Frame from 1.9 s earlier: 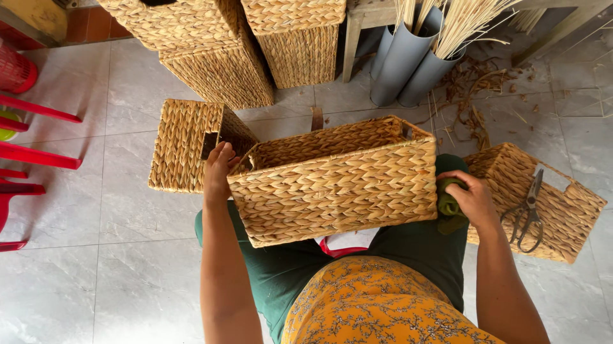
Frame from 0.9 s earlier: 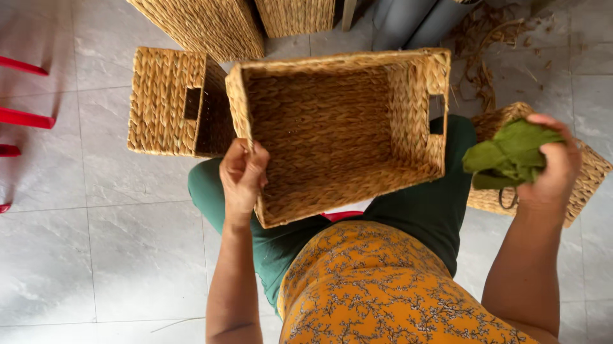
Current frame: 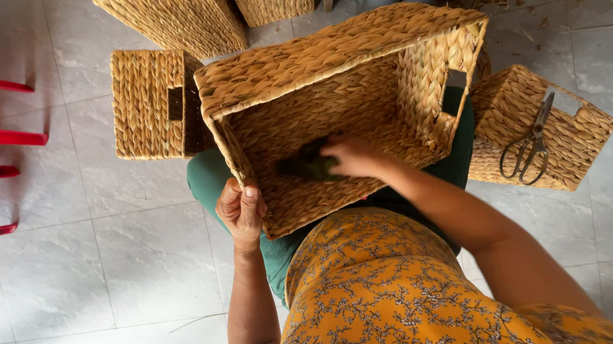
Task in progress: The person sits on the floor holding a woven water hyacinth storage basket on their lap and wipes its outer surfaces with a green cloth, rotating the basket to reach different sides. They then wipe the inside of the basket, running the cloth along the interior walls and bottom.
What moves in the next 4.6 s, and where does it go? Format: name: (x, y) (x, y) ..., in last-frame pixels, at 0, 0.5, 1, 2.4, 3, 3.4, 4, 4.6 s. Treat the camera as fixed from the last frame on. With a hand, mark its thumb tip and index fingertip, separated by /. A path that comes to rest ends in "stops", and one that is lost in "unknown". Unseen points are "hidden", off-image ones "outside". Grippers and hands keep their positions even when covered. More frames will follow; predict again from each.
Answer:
green cloth: (311, 162) (335, 148) (332, 152) (317, 158) (375, 130) (368, 130) stops
left hand: (250, 185)/(255, 191) (248, 178)/(253, 186) (246, 178)/(251, 185) (253, 164)/(260, 173) stops
right hand: (335, 170)/(325, 152) (321, 178)/(320, 163) (358, 163)/(352, 149) (301, 193)/(299, 180) (375, 141)/(378, 127) (367, 145)/(372, 129) stops

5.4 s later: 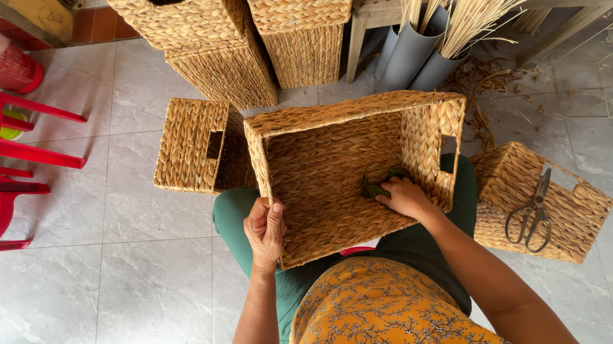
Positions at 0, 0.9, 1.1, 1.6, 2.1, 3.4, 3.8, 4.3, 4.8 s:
woven water hyacinth basket: (352, 172) (358, 169) (357, 168) (358, 168) (352, 166) (365, 165) (356, 163) stops
green cloth: (380, 184) (326, 204) (349, 202) (329, 216) (387, 188) (334, 157) (361, 138) (336, 146) (382, 134)
left hand: (277, 204)/(281, 213) (277, 206)/(280, 215) (276, 210)/(280, 218) (274, 209)/(278, 217) (267, 215)/(273, 221) (263, 216)/(269, 221) (261, 211)/(267, 214) stops
right hand: (377, 199)/(383, 186) (310, 240)/(307, 231) (362, 215)/(361, 209) (317, 247)/(319, 244) (388, 197)/(393, 197) (294, 168)/(284, 153) (384, 140)/(367, 123) (310, 163)/(296, 145) (397, 138)/(383, 121)

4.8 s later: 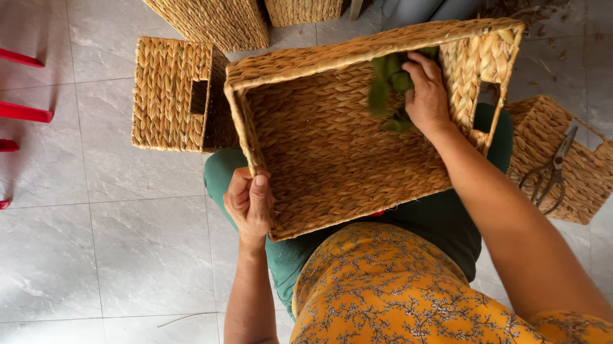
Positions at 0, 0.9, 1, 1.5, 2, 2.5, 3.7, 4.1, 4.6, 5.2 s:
green cloth: (391, 86) (361, 119) (383, 118) (330, 144) (389, 137) (342, 151) (294, 91) (397, 100) (330, 110) (360, 87)
right hand: (407, 92)/(393, 70) (382, 118)/(369, 113) (401, 116)/(391, 107) (290, 174)/(277, 161) (405, 145)/(394, 131) (300, 172)/(290, 166) (315, 106)/(294, 100) (406, 86)/(400, 66) (297, 130)/(274, 122) (360, 96)/(359, 83)

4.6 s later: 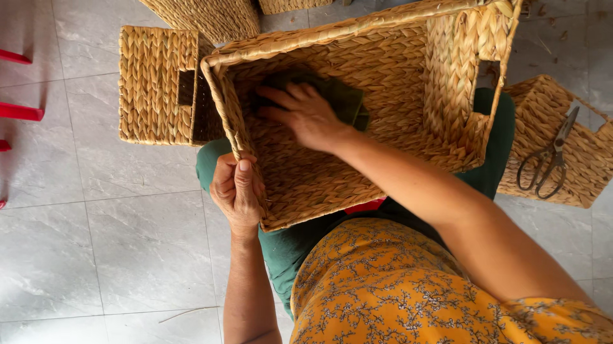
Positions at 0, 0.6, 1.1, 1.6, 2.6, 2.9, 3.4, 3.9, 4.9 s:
woven water hyacinth basket: (359, 105) (360, 108) (354, 107) (358, 107) (356, 112) (353, 114) (352, 114) (351, 120) (349, 120)
green cloth: (326, 96) (357, 70) (302, 82) (353, 97) (340, 135) (321, 148) (366, 135) (310, 156) (301, 162)
right hand: (291, 118)/(267, 110) (358, 80)/(356, 66) (346, 89)/(326, 85) (321, 110)/(315, 92) (308, 166)/(293, 155) (333, 168)/(320, 164) (380, 150)/(379, 151) (333, 171)/(320, 163) (319, 191)/(312, 179)

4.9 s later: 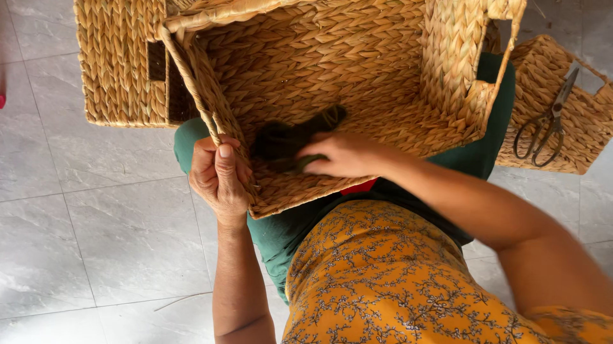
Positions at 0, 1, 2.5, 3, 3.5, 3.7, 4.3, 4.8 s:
woven water hyacinth basket: (341, 88) (329, 87) hidden (420, 80) (410, 121) (398, 115) (408, 108) (389, 71)
green cloth: (290, 140) (353, 125) (364, 142) (373, 140) (351, 125) (350, 143) (352, 138) (378, 118)
right hand: (311, 170)/(302, 157) (372, 158)/(366, 148) (357, 155)/(359, 133) (376, 141)/(380, 129) (336, 156)/(337, 145) (320, 182)/(316, 165) (334, 166)/(323, 152) (403, 145)/(380, 128)

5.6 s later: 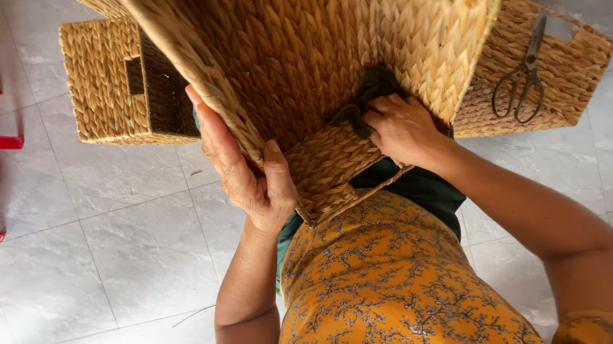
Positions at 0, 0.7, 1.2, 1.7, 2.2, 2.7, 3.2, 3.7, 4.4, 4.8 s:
woven water hyacinth basket: (324, 72) (321, 65) (338, 17) (341, 4) (336, 7) (348, 15) (328, 23) (329, 28) outside outside
green cloth: (367, 97) (334, 118) (319, 127) (361, 96) (334, 115) (335, 116) (356, 99) (352, 102) (344, 114) (336, 143)
left hand: (267, 142)/(202, 109) (264, 142)/(202, 112) (261, 133)/(214, 79) (269, 129)/(229, 74) (273, 135)/(232, 84) (273, 125)/(232, 68) (276, 136)/(223, 100) (320, 207)/(287, 186) (356, 147)/(355, 144) (292, 155)/(297, 148)
right hand: (373, 136)/(367, 123) (348, 151)/(346, 138) (301, 179)/(295, 168) (360, 130)/(362, 117) (335, 162)/(328, 146) (314, 168)/(311, 161) (365, 124)/(370, 110) (359, 124)/(363, 107) (354, 126)/(359, 118) (344, 134)/(338, 128)

